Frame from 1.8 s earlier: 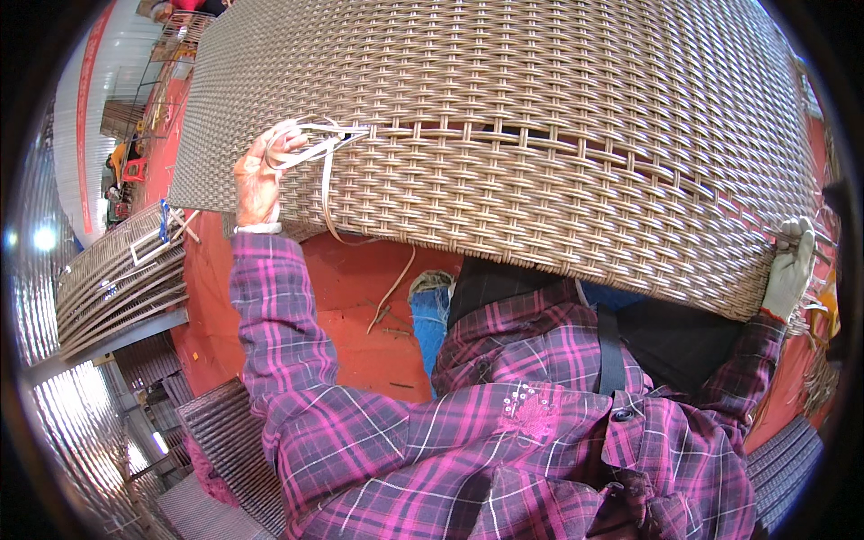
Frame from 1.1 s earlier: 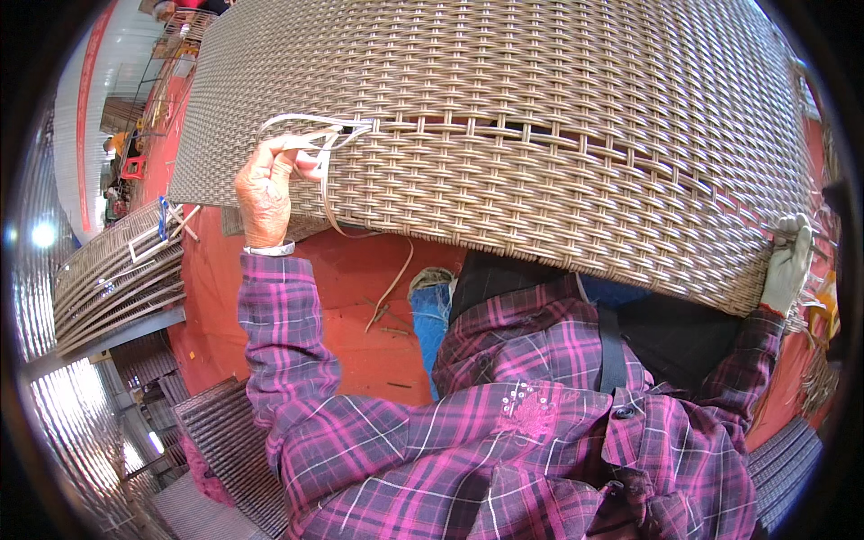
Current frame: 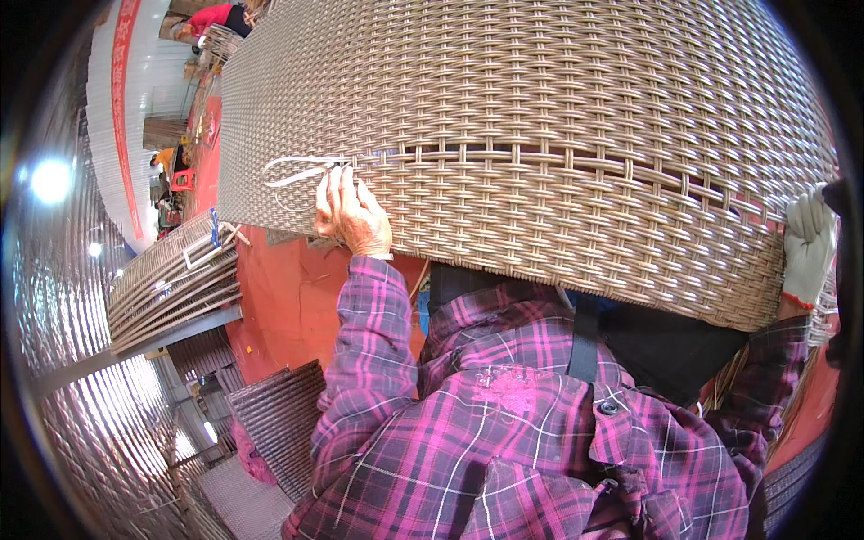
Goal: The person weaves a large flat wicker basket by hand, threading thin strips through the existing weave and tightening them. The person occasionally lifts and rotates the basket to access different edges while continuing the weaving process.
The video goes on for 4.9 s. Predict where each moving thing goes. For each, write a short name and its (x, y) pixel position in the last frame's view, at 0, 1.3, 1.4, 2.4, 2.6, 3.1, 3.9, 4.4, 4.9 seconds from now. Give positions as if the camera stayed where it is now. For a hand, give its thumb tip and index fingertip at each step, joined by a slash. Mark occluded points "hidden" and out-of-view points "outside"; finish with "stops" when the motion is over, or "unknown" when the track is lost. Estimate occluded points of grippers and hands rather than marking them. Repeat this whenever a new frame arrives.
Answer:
pair of thin wicker strips: (294, 167) (790, 237) (795, 237) (810, 268) (743, 214) (758, 224) (754, 190) (651, 194) (675, 255)
left hand: (361, 184)/(346, 168) (345, 191)/(342, 173) (399, 180)/(404, 157) (751, 223)/(757, 224) (672, 202)/(678, 206) (734, 223)/(741, 222) (741, 189)/(729, 179) (737, 204)/(723, 201) (741, 200)/(736, 205)
right hand: (815, 199)/(807, 194) (820, 261)/(818, 240) (814, 248)/(811, 231) unknown

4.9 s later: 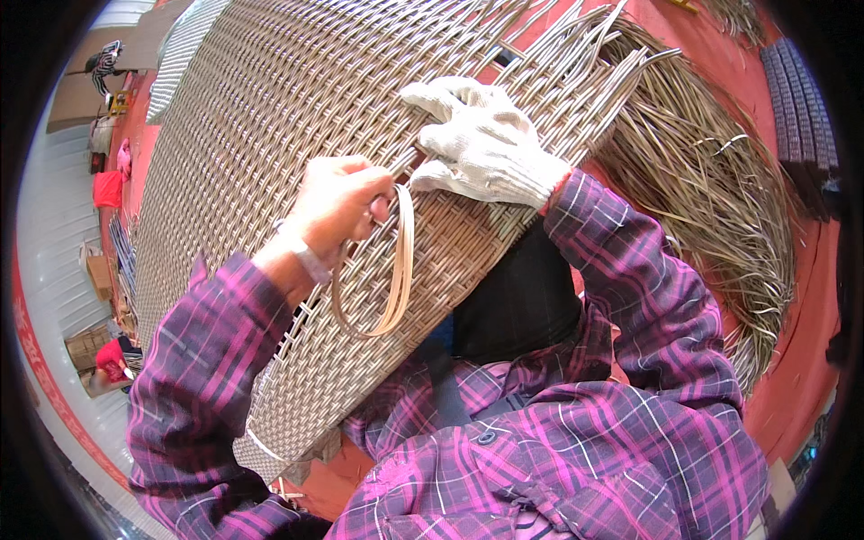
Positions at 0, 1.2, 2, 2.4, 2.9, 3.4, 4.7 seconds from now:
pair of thin wicker strips: (400, 290) (445, 278) (416, 243) (414, 231) (427, 223) (436, 214) (434, 206)
left hand: (391, 178)/(391, 189) (424, 159)/(419, 178) (459, 98)/(464, 95) (429, 120)/(414, 137) (445, 132)/(424, 138) (442, 112)/(426, 132) (487, 49)/(494, 63)
right hand: (417, 179)/(430, 144) (425, 141)/(431, 127) (475, 57)/(478, 60) (464, 117)/(469, 94) (459, 129)/(468, 102) (463, 119)/(459, 100) (515, 50)/(505, 34)

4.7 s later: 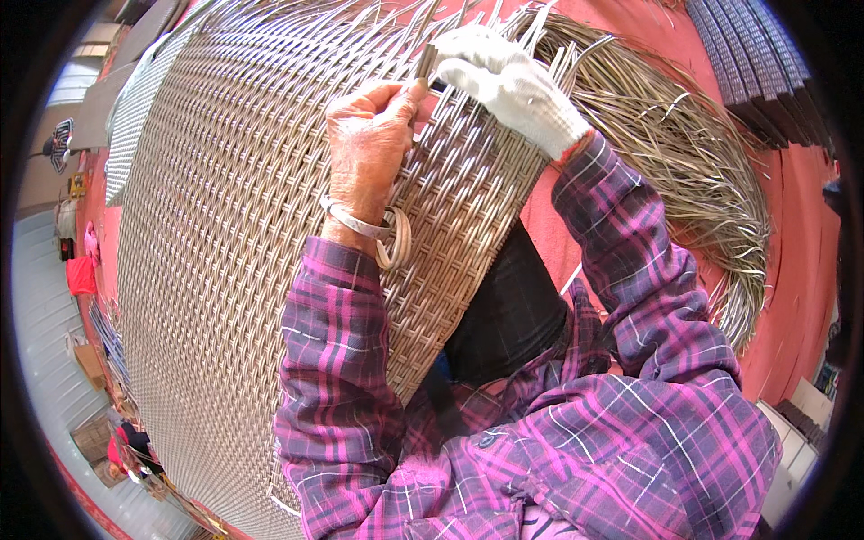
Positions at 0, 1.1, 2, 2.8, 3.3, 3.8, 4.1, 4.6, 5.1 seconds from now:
large woven wicker panel: (270, 216) (270, 216) (270, 216) (270, 216) (258, 373) (250, 398) (250, 410) (254, 418) (298, 218)
pair of thin wicker strips: (398, 243) (426, 243) (347, 210) (481, 58) hidden hidden hidden hidden hidden
left hand: (417, 80)/(426, 91) (429, 95)/(414, 108) (352, 222)/(346, 209) (429, 296)/(406, 253) (385, 396)/(343, 388) (333, 398)/(311, 398) (302, 450)/(285, 452) stops
right hand: (445, 75)/(432, 60) (425, 87)/(425, 77) (418, 36)/(420, 41) outside (402, 307)/(371, 288) (361, 296)/(335, 286) (349, 413)/(306, 409) (326, 441)/(290, 433) (322, 449)/(306, 437)

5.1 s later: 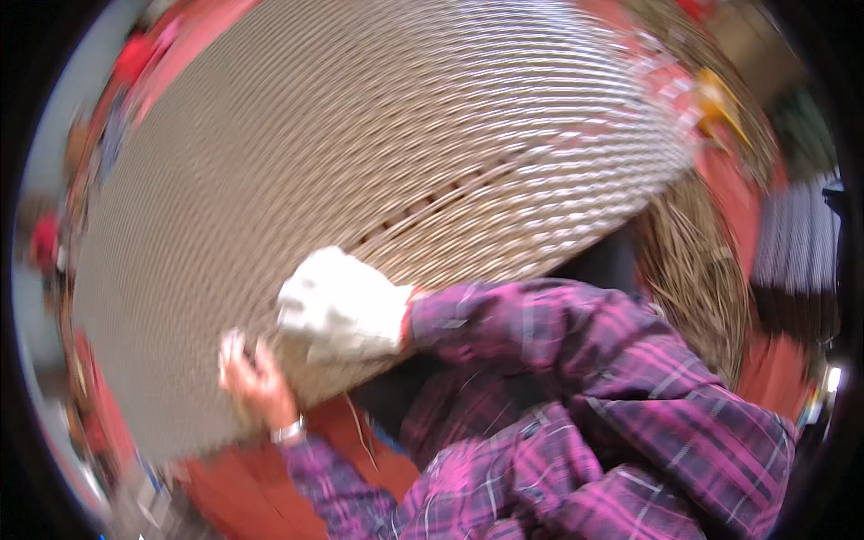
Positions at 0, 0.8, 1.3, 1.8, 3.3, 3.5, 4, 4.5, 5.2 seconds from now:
pair of thin wicker strips: hidden (667, 96) (673, 91) (654, 83) (648, 120) (656, 109) hidden hidden hidden
left hand: (258, 344)/(240, 336) (232, 406)/(218, 398) (222, 415)/(208, 404) (204, 395)/(194, 385) (223, 380)/(209, 369) (224, 375)/(211, 355) (236, 355)/(228, 347) (250, 343)/(241, 338) (243, 323)/(246, 315)
right hand: (319, 348)/(308, 323) (658, 105)/(652, 103) (661, 91)/(647, 90) (638, 49)/(631, 53) (662, 112)/(659, 103) (665, 100)/(662, 90) (568, 125)/(569, 85) (290, 339)/(265, 314) (288, 340)/(279, 309)

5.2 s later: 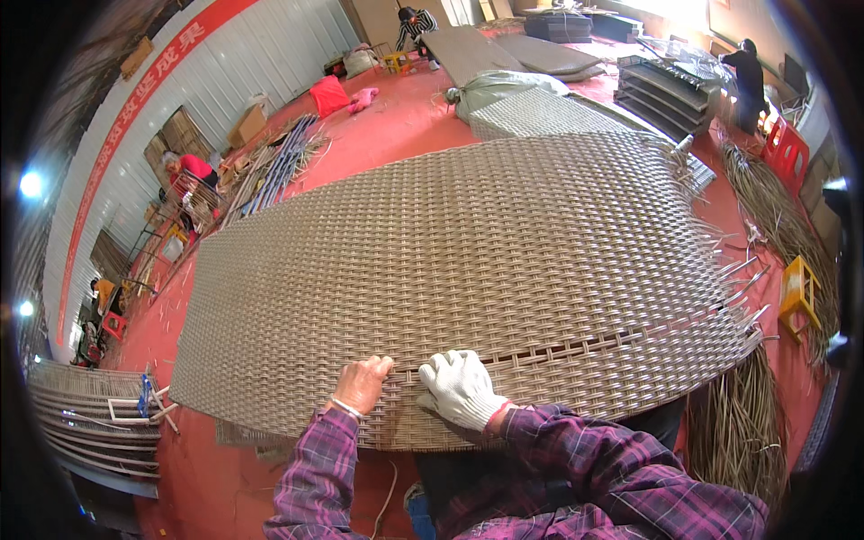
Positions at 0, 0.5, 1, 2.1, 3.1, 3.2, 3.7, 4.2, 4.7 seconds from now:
large woven wicker panel: (459, 277) (459, 277) (452, 332) (473, 310) (557, 299) (592, 291) (619, 289) (596, 316) (599, 305)
left hand: (380, 373)/(387, 369) (383, 377)/(391, 369) (367, 391)/(369, 382) outside/(422, 539) (496, 436)/(494, 424) (531, 426)/(532, 392) (524, 429)/(545, 396) (533, 454)/(531, 407) (572, 452)/(562, 423)
right hand: (421, 401)/(430, 377) (422, 398)/(430, 379) (473, 446)/(454, 387) (513, 435)/(493, 378) (610, 369)/(601, 352) (613, 369)/(611, 357) (666, 454)/(667, 444) (603, 467)/(598, 472) (622, 492)/(615, 496)

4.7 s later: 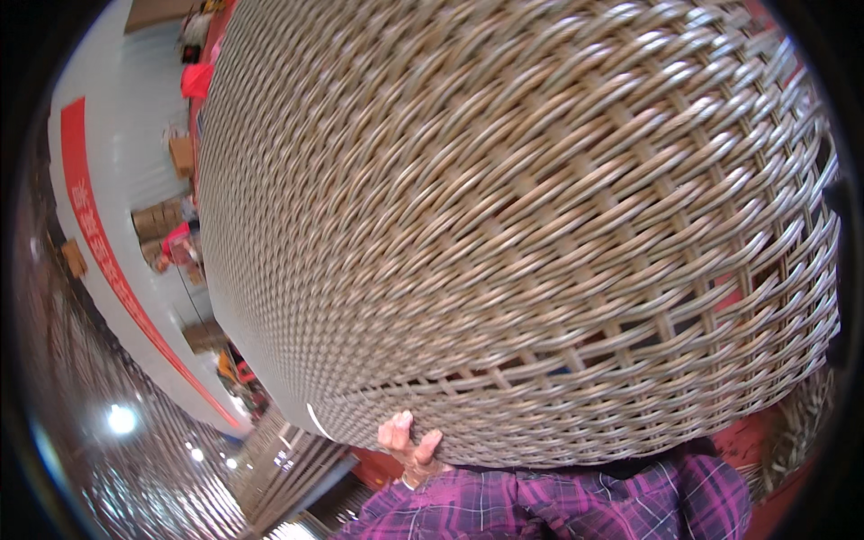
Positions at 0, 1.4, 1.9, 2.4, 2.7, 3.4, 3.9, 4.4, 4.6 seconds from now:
large woven wicker panel: (459, 229) (287, 422) stops
long thin wicker strip: hidden (319, 428) (398, 361) (316, 370) (277, 414) (330, 459) (336, 451) (324, 425) (327, 429)
flat metal weaving tool: hidden (322, 410) (596, 265) (763, 136) (368, 377) (352, 411) (329, 388) (326, 385) (331, 378)
left hand: (458, 455)/(436, 433) (385, 454)/(358, 447) (382, 402)/(364, 389) (289, 442)/(287, 441) (309, 429)/(304, 422) (360, 424)/(352, 419) (331, 396)/(328, 391) (318, 390)/(316, 388) (317, 391)/(314, 389)
right hand: (666, 345)/(662, 344) (333, 434)/(343, 421) (581, 368)/(585, 352) (725, 240)/(725, 233) (378, 414)/(394, 409) (357, 427)/(361, 419) (334, 405)/(320, 389) (324, 394)/(318, 388) (332, 389)/(322, 381)

